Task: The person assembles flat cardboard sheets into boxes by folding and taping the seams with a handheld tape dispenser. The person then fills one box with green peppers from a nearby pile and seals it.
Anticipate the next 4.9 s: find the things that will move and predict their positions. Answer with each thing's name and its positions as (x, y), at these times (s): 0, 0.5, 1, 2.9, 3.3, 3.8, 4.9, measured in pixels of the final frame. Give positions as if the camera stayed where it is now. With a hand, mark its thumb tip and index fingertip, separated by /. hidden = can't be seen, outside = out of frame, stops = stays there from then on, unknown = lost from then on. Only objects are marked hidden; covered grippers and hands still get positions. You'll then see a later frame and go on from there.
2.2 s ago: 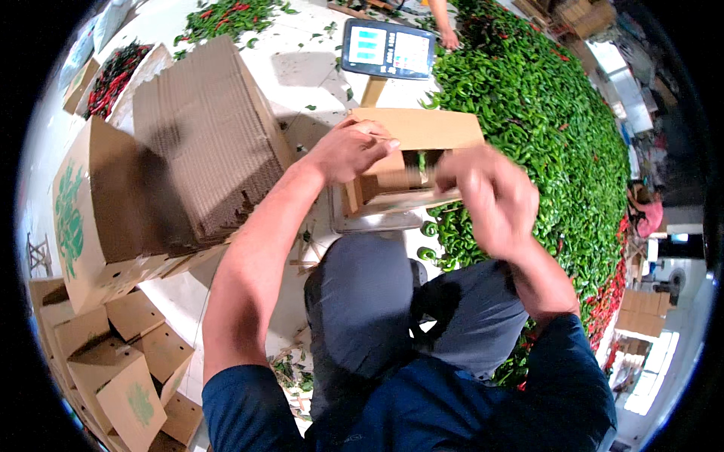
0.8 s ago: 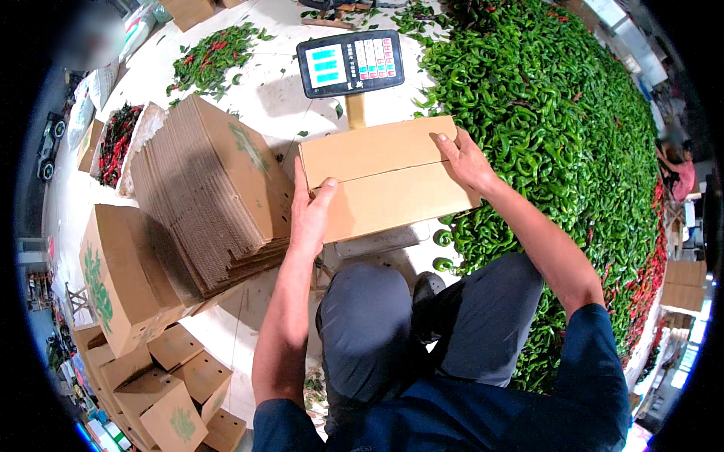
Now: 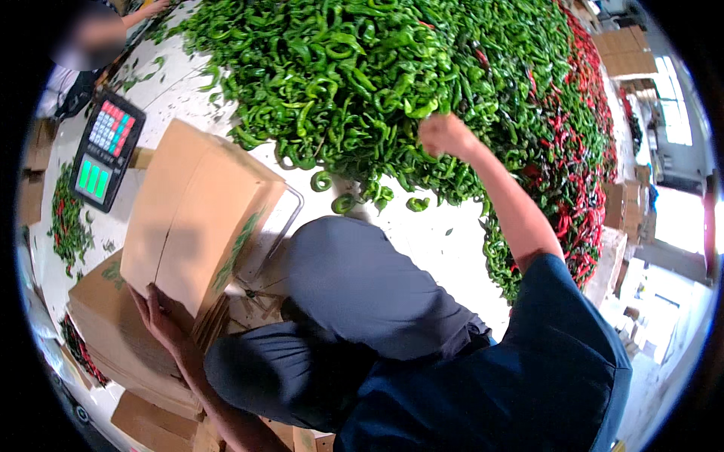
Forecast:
cardboard box with green print: (201, 220) (198, 224) (209, 214) (228, 206) (222, 203) stops
yellow tape dispenser: hidden (324, 295) (324, 295) (192, 186) (187, 182) (185, 181) (197, 176)
left hand: (148, 289)/(137, 278) (144, 278)/(133, 267) (147, 278)/(129, 266) (183, 277)/(159, 277) (160, 272)/(177, 250) (155, 265)/(163, 245) (174, 240)/(176, 233)
right hand: (423, 141)/(429, 148) (370, 241)/(373, 232) (351, 280)/(351, 262) (222, 144)/(198, 130) (225, 143)/(195, 129) (225, 141)/(195, 129) (231, 135)/(200, 124)

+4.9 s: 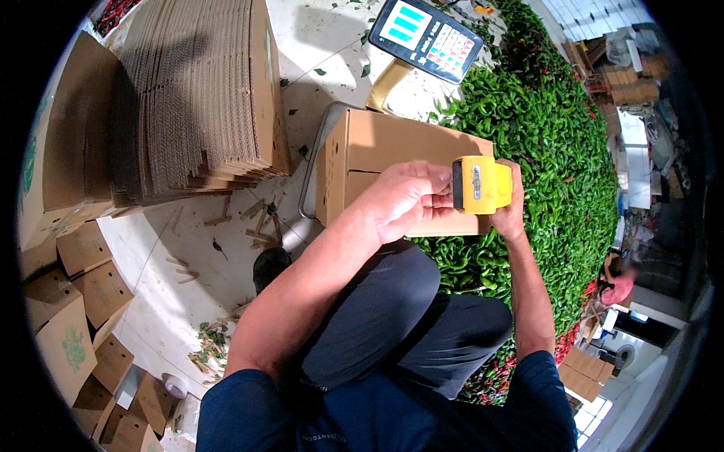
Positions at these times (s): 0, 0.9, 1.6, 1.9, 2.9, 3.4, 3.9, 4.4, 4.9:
cardboard box with green print: (398, 172) (398, 172) (398, 172) (398, 172) (398, 172) (398, 172) (395, 177) (396, 172) (412, 178)
yellow tape dispenser: (481, 185) (468, 179) (459, 175) (448, 174) (444, 172) (449, 173) (446, 174) (446, 177) (437, 180)
left hand: (446, 177)/(453, 179) (429, 170)/(430, 174) (406, 158)/(402, 159) (235, 165)/(240, 168) (269, 174)/(264, 171) (310, 177)/(308, 176) (335, 174)/(327, 171) (354, 150)/(351, 111) (377, 206)/(376, 130)
right hand: (482, 188)/(492, 166) (482, 185)/(492, 164) (476, 186)/(487, 166) (475, 186)/(485, 161) (479, 188)/(486, 161) (480, 184)/(488, 162) (476, 182)/(483, 166) (474, 185)/(478, 171) (462, 188)/(476, 169)

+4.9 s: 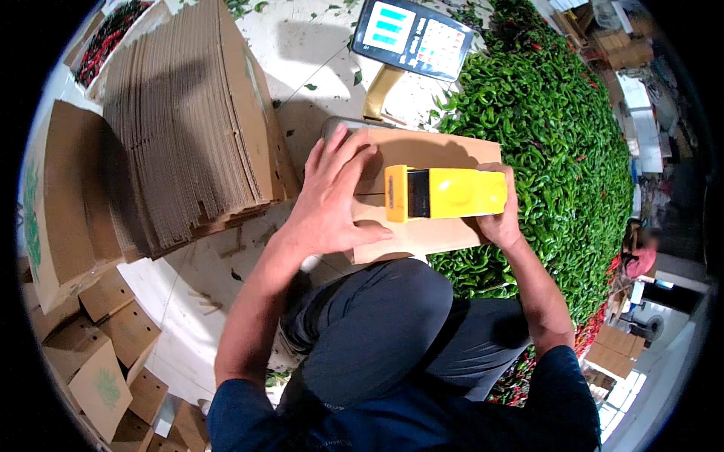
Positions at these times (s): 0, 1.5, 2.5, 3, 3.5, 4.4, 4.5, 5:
cardboard box with green print: (416, 194) (449, 191) (481, 220) (462, 221) (419, 202) (386, 177) (401, 175) (402, 184)
yellow tape dispenser: (443, 193) (481, 193) (434, 173) (460, 247) (395, 335) hidden hidden hidden
left hand: (384, 229)/(372, 150) (443, 229)/(447, 162) (447, 209)/(473, 168) (467, 175)/(471, 150) (396, 156)/(402, 127) (261, 191)/(256, 180) (263, 188)/(260, 178) (289, 168)/(292, 164)
right hand: (472, 195)/(483, 172) (463, 205)/(475, 182) (418, 190)/(419, 175) (457, 255)/(459, 245) (406, 333)/(409, 330) (439, 177)/(414, 181) (451, 181)/(424, 191) (463, 196)/(440, 204)

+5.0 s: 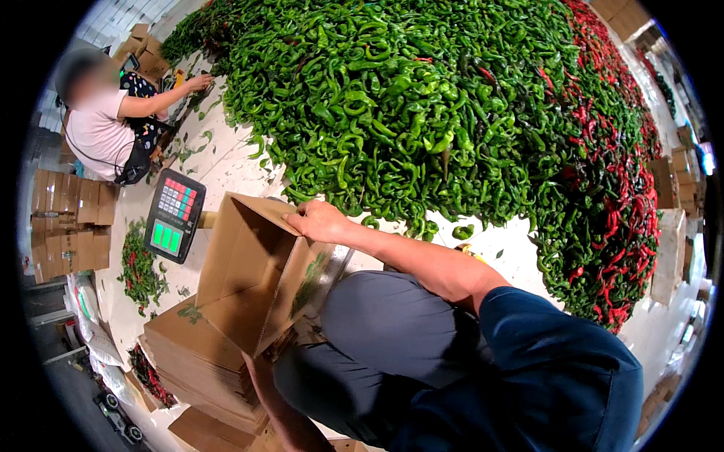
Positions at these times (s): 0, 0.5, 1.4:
left hand: (241, 334)/(245, 326) (250, 345)/(241, 334) (361, 81)/(345, 82)
right hand: (287, 218)/(305, 227) (404, 218)/(424, 192) (413, 122)/(419, 88)

